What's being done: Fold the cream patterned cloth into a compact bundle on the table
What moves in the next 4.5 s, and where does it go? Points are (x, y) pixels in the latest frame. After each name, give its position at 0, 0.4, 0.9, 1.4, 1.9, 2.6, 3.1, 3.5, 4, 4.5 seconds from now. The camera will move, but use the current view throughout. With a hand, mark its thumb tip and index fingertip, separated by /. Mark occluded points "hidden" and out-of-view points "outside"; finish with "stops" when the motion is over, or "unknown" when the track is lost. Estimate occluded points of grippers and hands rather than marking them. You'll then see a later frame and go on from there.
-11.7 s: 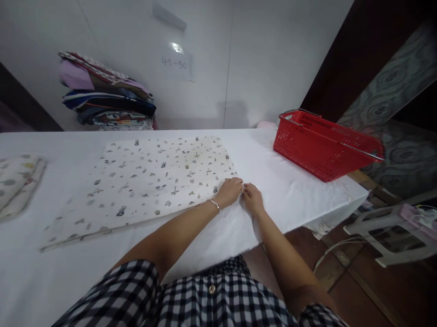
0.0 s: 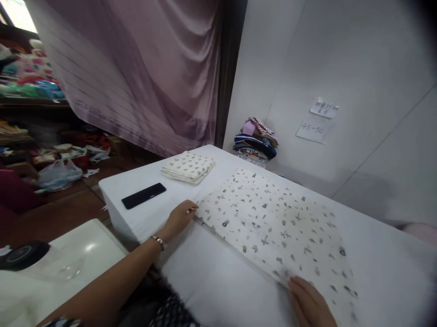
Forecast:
left hand: (194, 210)/(198, 209) (219, 234)/(221, 233) (226, 231)/(224, 235) (240, 250)/(240, 255) (245, 249)/(244, 252) (243, 249)/(245, 253) (242, 249)/(243, 253) (243, 248)/(245, 253) (240, 254)/(244, 254) (227, 237)/(232, 238)
right hand: (294, 300)/(286, 284) (271, 273)/(267, 268) (272, 267)/(269, 271) (273, 265)/(271, 270) (273, 266)/(268, 267) (268, 269)/(263, 261) (259, 253)/(254, 252) (253, 262)/(251, 256) (256, 262)/(251, 259) (257, 262)/(249, 259)

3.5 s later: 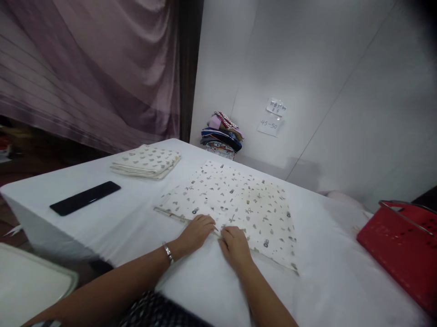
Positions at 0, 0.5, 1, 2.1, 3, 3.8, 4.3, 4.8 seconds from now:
left hand: (212, 229)/(214, 233) (210, 234)/(213, 234) (197, 224)/(202, 223) (193, 222)/(194, 227) (192, 223)/(193, 227) (187, 222)/(194, 221) (153, 211)/(163, 205) (160, 204)/(156, 208)
right hand: (222, 238)/(220, 234) (224, 237)/(220, 236) (225, 238)/(218, 237) (216, 218)/(216, 221) (215, 216)/(212, 216) (201, 227)/(201, 229) (202, 227)/(199, 229) (200, 228)/(197, 227)

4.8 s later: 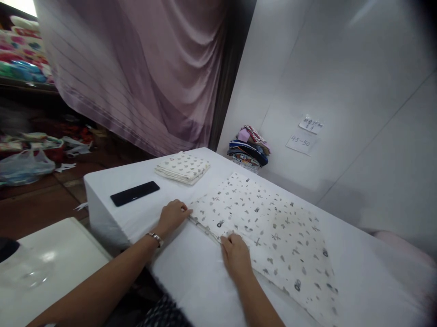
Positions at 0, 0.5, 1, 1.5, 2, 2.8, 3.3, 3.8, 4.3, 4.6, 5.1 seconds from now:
left hand: (191, 210)/(187, 213) (187, 207)/(184, 211) (188, 209)/(187, 209) (190, 210)/(187, 210) (191, 213)/(191, 214) (190, 211)/(189, 213) (191, 215)/(192, 218) (188, 210)/(187, 213) (192, 213)/(193, 213) (195, 217)/(196, 219) (189, 208)/(188, 206)

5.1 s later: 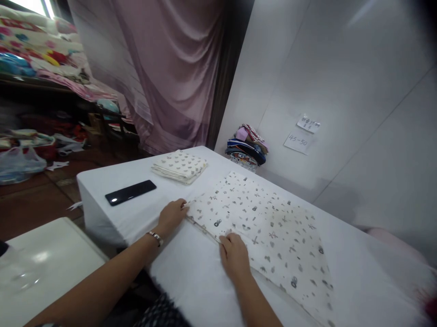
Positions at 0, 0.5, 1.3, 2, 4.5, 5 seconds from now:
cream cloth with small printed figures: (264, 227) (263, 226) (264, 226) (265, 227) (251, 216) (250, 223)
right hand: (224, 244)/(220, 241) (223, 244)/(219, 242) (227, 241)/(222, 236) (227, 243)/(222, 240) (335, 322)/(331, 303) outside

